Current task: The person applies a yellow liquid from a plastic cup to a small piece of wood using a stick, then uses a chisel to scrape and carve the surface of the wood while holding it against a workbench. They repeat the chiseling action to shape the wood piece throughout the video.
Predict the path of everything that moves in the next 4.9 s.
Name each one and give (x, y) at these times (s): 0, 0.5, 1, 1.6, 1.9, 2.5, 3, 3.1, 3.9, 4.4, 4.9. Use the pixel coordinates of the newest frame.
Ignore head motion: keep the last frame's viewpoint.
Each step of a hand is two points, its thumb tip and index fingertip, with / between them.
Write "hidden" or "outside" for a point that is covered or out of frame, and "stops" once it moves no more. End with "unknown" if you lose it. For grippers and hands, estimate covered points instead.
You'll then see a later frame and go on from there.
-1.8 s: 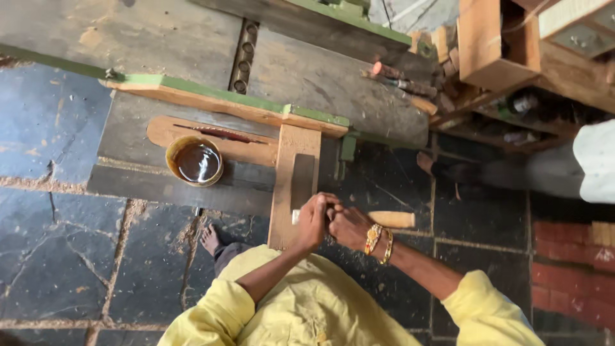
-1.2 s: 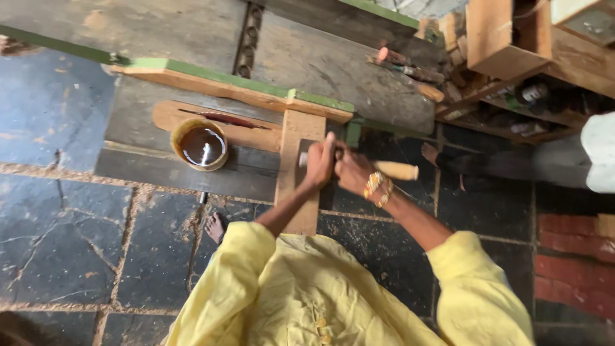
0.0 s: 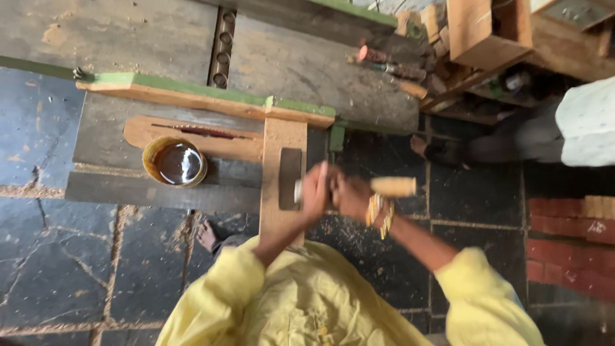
wide chisel with light wooden handle: (357, 188) (363, 184) (282, 158) (225, 143) (252, 146) (352, 183) (354, 185) (353, 183) (357, 170) (355, 161) (356, 158)
left hand: (323, 166)/(336, 175) (339, 166)/(348, 168) (278, 235)/(279, 226) (239, 240)/(241, 233) (236, 242)/(239, 235) (282, 210)/(284, 185) (295, 212)/(295, 185) (298, 210)/(297, 184) (299, 191)/(299, 174) (300, 188)/(299, 168) (301, 184)/(299, 167)
right hand: (338, 200)/(340, 198) (345, 194)/(347, 188) (248, 175)/(235, 166) (199, 165)/(204, 163) (221, 166)/(204, 154) (321, 195)/(309, 186) (325, 196)/(314, 187) (323, 194)/(310, 186) (315, 176)/(306, 166) (317, 171)/(303, 160) (317, 171)/(308, 160)

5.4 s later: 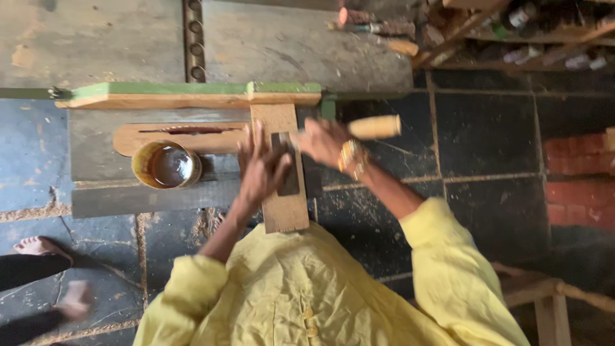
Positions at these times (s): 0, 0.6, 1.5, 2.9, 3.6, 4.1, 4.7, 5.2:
wide chisel with light wooden handle: (341, 132) (346, 171) (343, 186) (324, 193) (293, 186) (281, 182) (287, 179) (324, 183)
left hand: (290, 165)/(288, 149) (290, 194)/(288, 178) (280, 196)/(284, 183) (294, 189)/(296, 168) (267, 188)/(257, 174) (266, 187)/(247, 170) (278, 185)/(262, 169) (287, 175)/(277, 152)
right hand: (298, 148)/(290, 141) (305, 173)/(293, 168) (301, 185)/(288, 180) (319, 187)/(304, 177) (288, 183)/(279, 174) (283, 178)/(275, 169) (288, 177)/(282, 169) (301, 173)/(293, 164)

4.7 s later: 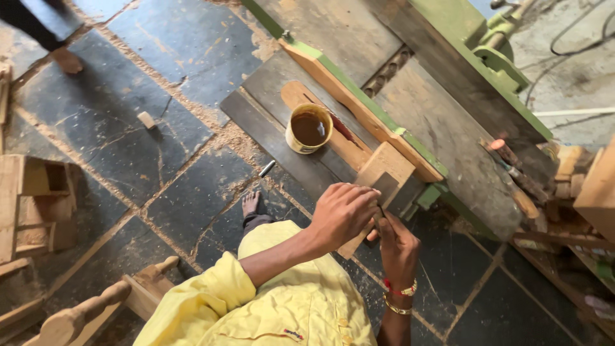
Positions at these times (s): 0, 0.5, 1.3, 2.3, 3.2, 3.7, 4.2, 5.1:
wide chisel with light wooden handle: (381, 218) (402, 247) (401, 245) (400, 242) (406, 242) (399, 236) (404, 226) (408, 214)
left hand: (373, 216)/(376, 195) (383, 216)/(392, 194) (366, 207)/(370, 196) (371, 199)/(370, 191) (369, 202)/(365, 173) (367, 203)/(351, 164) (362, 197)/(342, 153) (362, 186)/(345, 147)
right hand: (383, 217)/(377, 208) (390, 223)/(386, 213) (385, 219)/(380, 217) (382, 215)/(378, 215) (383, 218)/(386, 217) (367, 220)/(368, 208) (376, 210)/(368, 203) (388, 203)/(377, 190)

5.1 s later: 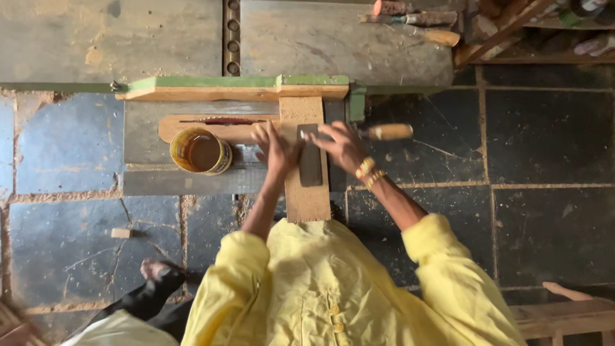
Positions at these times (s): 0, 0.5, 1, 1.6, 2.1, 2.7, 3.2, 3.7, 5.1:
wide chisel with light wooden handle: (357, 134) (354, 141) (360, 172) (358, 184) (378, 178) (324, 191) (300, 180) (330, 158) (373, 169)
yellow plastic cup: (200, 151) (200, 151) (200, 151) (200, 151) (200, 151) (200, 151) (200, 151) (208, 151) (266, 144)
left hand: (306, 143)/(267, 125) (302, 161)/(269, 134) (311, 189)/(304, 162) (325, 185)/(327, 160) (291, 187)/(275, 161) (265, 182)/(270, 180) (207, 181)/(197, 172) (239, 161)/(191, 141) (271, 163)/(245, 130)
right hand: (332, 141)/(311, 140) (334, 153)/(309, 150) (346, 159)/(337, 147) (341, 168)/(330, 158) (339, 172)/(332, 151) (315, 204)/(307, 177) (319, 205)/(317, 177) (340, 189)/(349, 164) (377, 203)/(393, 179)

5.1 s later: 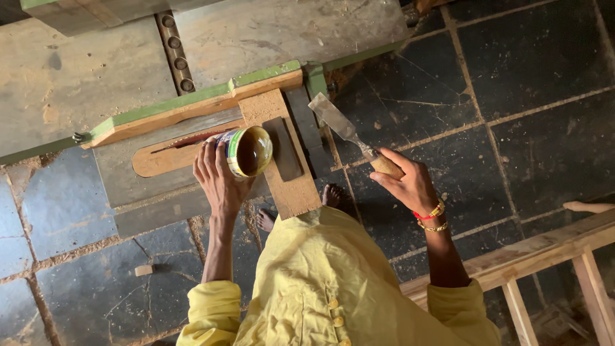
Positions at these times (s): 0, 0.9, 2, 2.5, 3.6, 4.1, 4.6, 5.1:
wide chisel with light wooden handle: (359, 143) (359, 144) (358, 137) (355, 153) (362, 115) (357, 104) (343, 98) (345, 98)
yellow plastic cup: (242, 152) (247, 152) (198, 187) (195, 176) stops
left hand: (258, 167)/(220, 143) (259, 164)/(225, 142) (230, 186)/(181, 184) (231, 194)/(183, 197) (320, 156)/(313, 137) (317, 147)/(309, 131) (307, 139)/(300, 126) (308, 136)/(301, 122)
right hand: (373, 177)/(383, 148) (373, 178)/(382, 148) (376, 172)/(381, 143) (382, 179)/(379, 148) (377, 124)/(369, 113) (368, 112)/(362, 105) (356, 106)/(355, 103) (363, 109)/(358, 101)

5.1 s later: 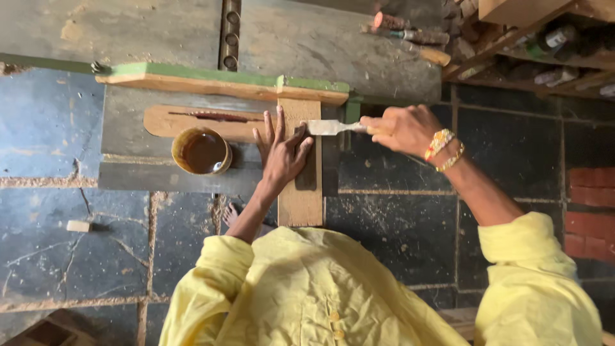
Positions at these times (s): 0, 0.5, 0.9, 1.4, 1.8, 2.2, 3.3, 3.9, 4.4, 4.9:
wide chisel with light wooden handle: (357, 127) (352, 145) (358, 130) (354, 140) (356, 133) (360, 152) (366, 139) (376, 146) (349, 196) (359, 168)
left hand: (310, 149)/(306, 133) (303, 165)/(299, 150) (306, 153)/(304, 139) (304, 158)/(300, 142) (305, 154)/(302, 137) (310, 173)/(306, 156) (314, 157)/(311, 143) (315, 140)/(287, 111) (359, 178)/(363, 153) (361, 148)/(355, 138)
right hand: (373, 143)/(370, 134) (365, 151)/(362, 144) (373, 146)/(371, 140) (369, 148)/(362, 138) (373, 145)/(367, 135) (377, 159)/(375, 153) (378, 144)/(370, 135) (398, 173)/(398, 149) (364, 224)/(360, 203) (377, 185)/(369, 169)

